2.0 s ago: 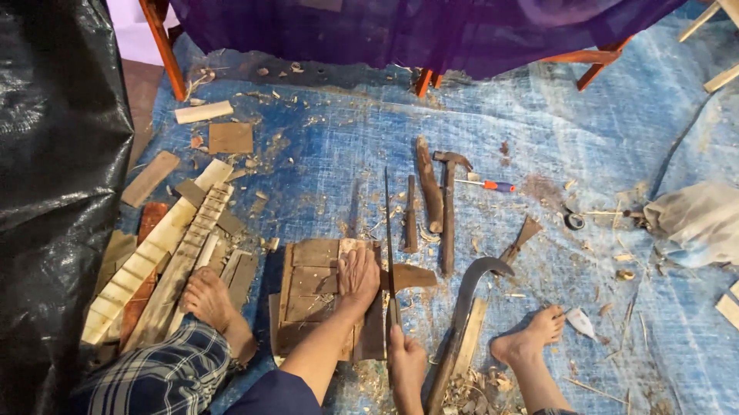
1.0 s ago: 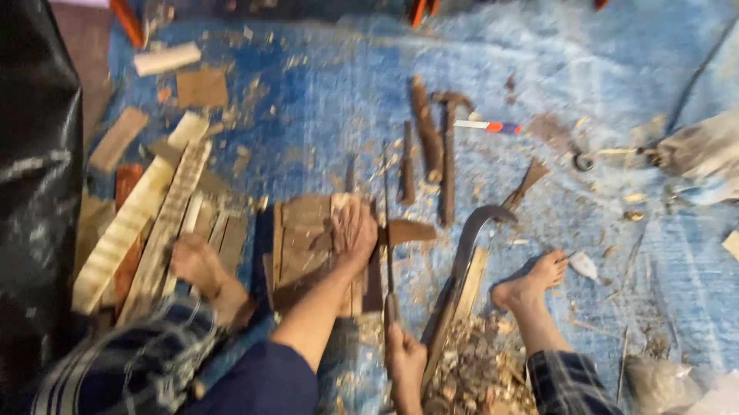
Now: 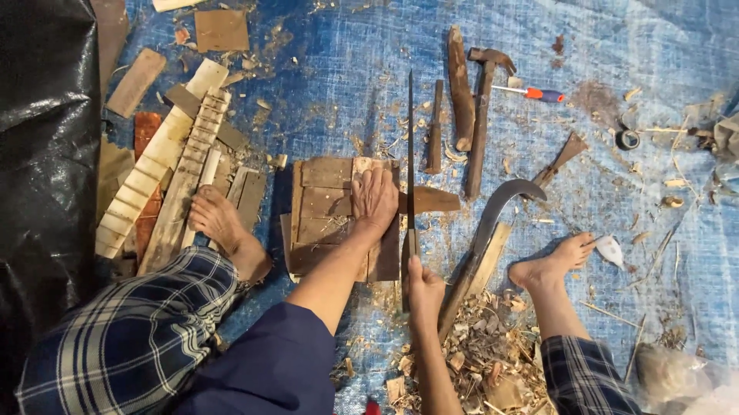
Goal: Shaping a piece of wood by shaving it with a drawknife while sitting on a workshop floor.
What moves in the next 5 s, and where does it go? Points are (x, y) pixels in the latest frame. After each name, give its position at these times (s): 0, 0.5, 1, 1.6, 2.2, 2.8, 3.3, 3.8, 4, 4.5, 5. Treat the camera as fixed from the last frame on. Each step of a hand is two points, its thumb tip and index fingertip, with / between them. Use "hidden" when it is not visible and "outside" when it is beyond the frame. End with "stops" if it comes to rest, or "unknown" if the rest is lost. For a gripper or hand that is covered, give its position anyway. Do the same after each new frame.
hand saw with long narrow blade: (411, 188) (408, 208) (409, 231) (409, 228) (407, 200) (407, 230) (408, 208) (408, 190) (406, 225) (407, 203) (409, 179)
right hand: (413, 258)/(404, 286) (411, 283)/(405, 311) (418, 312)/(411, 332) (418, 309)/(411, 330) (413, 275)/(408, 296) (414, 319)/(406, 334) (410, 289)/(402, 312) (407, 282)/(405, 305) (407, 318)/(404, 340) (409, 296)/(402, 318) (408, 272)/(404, 296)

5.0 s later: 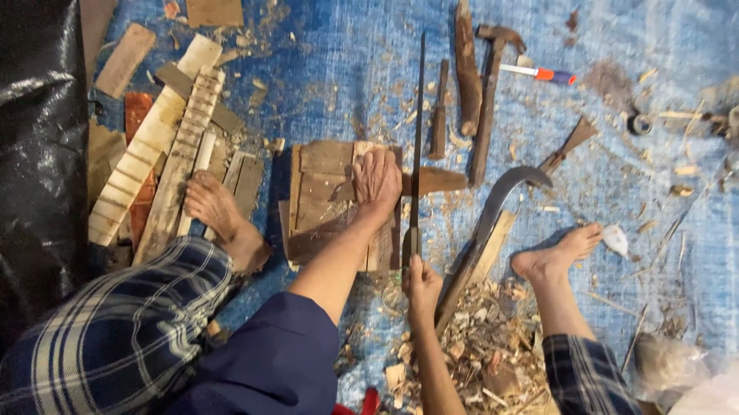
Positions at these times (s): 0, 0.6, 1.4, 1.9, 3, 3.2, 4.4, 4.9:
hand saw with long narrow blade: (417, 164) (418, 189) (416, 210) (415, 206) (417, 222) (416, 224) (416, 210) (412, 213)
left hand: (393, 164)/(390, 160) (395, 162)/(391, 157) (391, 158)/(390, 156) (388, 153)/(388, 154) (372, 184)/(366, 165) (387, 190)/(384, 156) (393, 154)/(391, 153) (395, 155)/(392, 157)
right hand: (414, 259)/(409, 283) (413, 281)/(406, 300) (424, 295)/(416, 319) (419, 291)/(415, 316) (413, 297)/(407, 321) stops

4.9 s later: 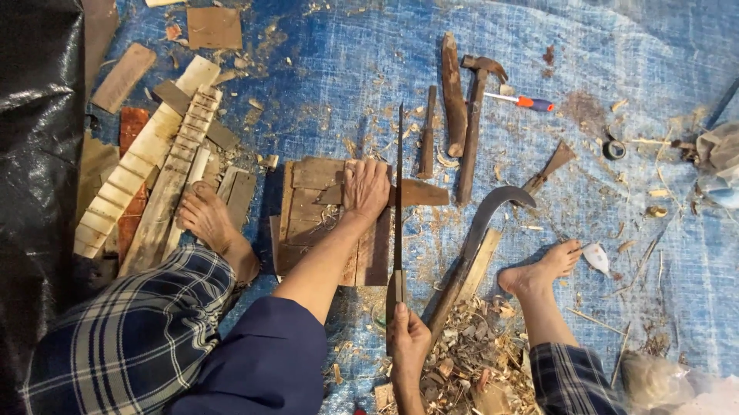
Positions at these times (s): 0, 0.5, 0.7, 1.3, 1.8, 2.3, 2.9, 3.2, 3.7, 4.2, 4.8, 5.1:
hand saw with long narrow blade: (398, 225) (395, 219) (395, 187) (393, 224) (398, 200) (398, 178) (394, 222) (396, 206) (394, 223) (396, 226) (395, 195) (393, 222)
right hand: (402, 309)/(394, 331) (400, 298)/(390, 321) (399, 263)/(394, 289) (397, 303)/(387, 324) (402, 274)/(395, 299) (399, 255)/(392, 281) (400, 298)/(391, 322) (399, 284)/(390, 310) (399, 303)/(388, 322) (400, 308)/(392, 330) (403, 266)/(397, 293) (402, 267)/(397, 294)

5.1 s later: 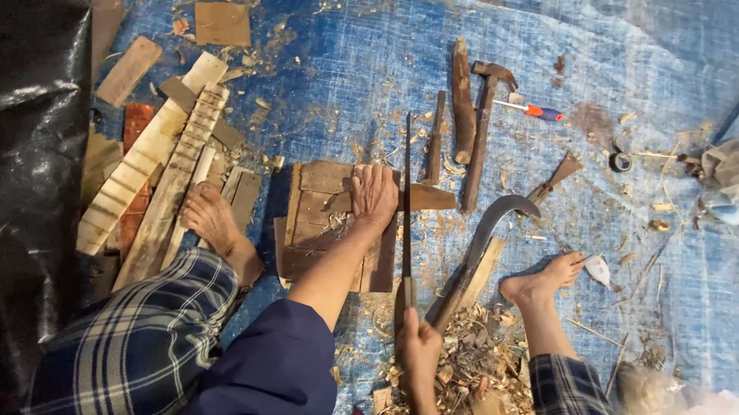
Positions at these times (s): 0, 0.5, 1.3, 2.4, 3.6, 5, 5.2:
hand saw with long narrow blade: (406, 234) (406, 232) (408, 238) (407, 201) (411, 189) stops
right hand: (415, 280)/(409, 307) (408, 306)/(400, 327) (402, 320)/(401, 329) (415, 271)/(405, 293) (416, 260)/(403, 288) (416, 271)/(407, 293) (417, 266)/(408, 289)

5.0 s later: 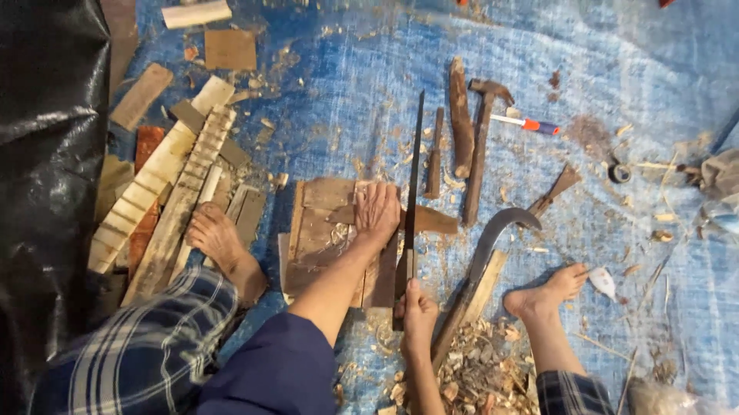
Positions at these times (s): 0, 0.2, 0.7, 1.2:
hand saw with long narrow blade: (411, 209) (412, 207) (413, 200) (410, 224)
right hand: (414, 283)/(405, 305) (415, 278)/(406, 301) (416, 271)/(408, 295) (413, 299)/(404, 329)

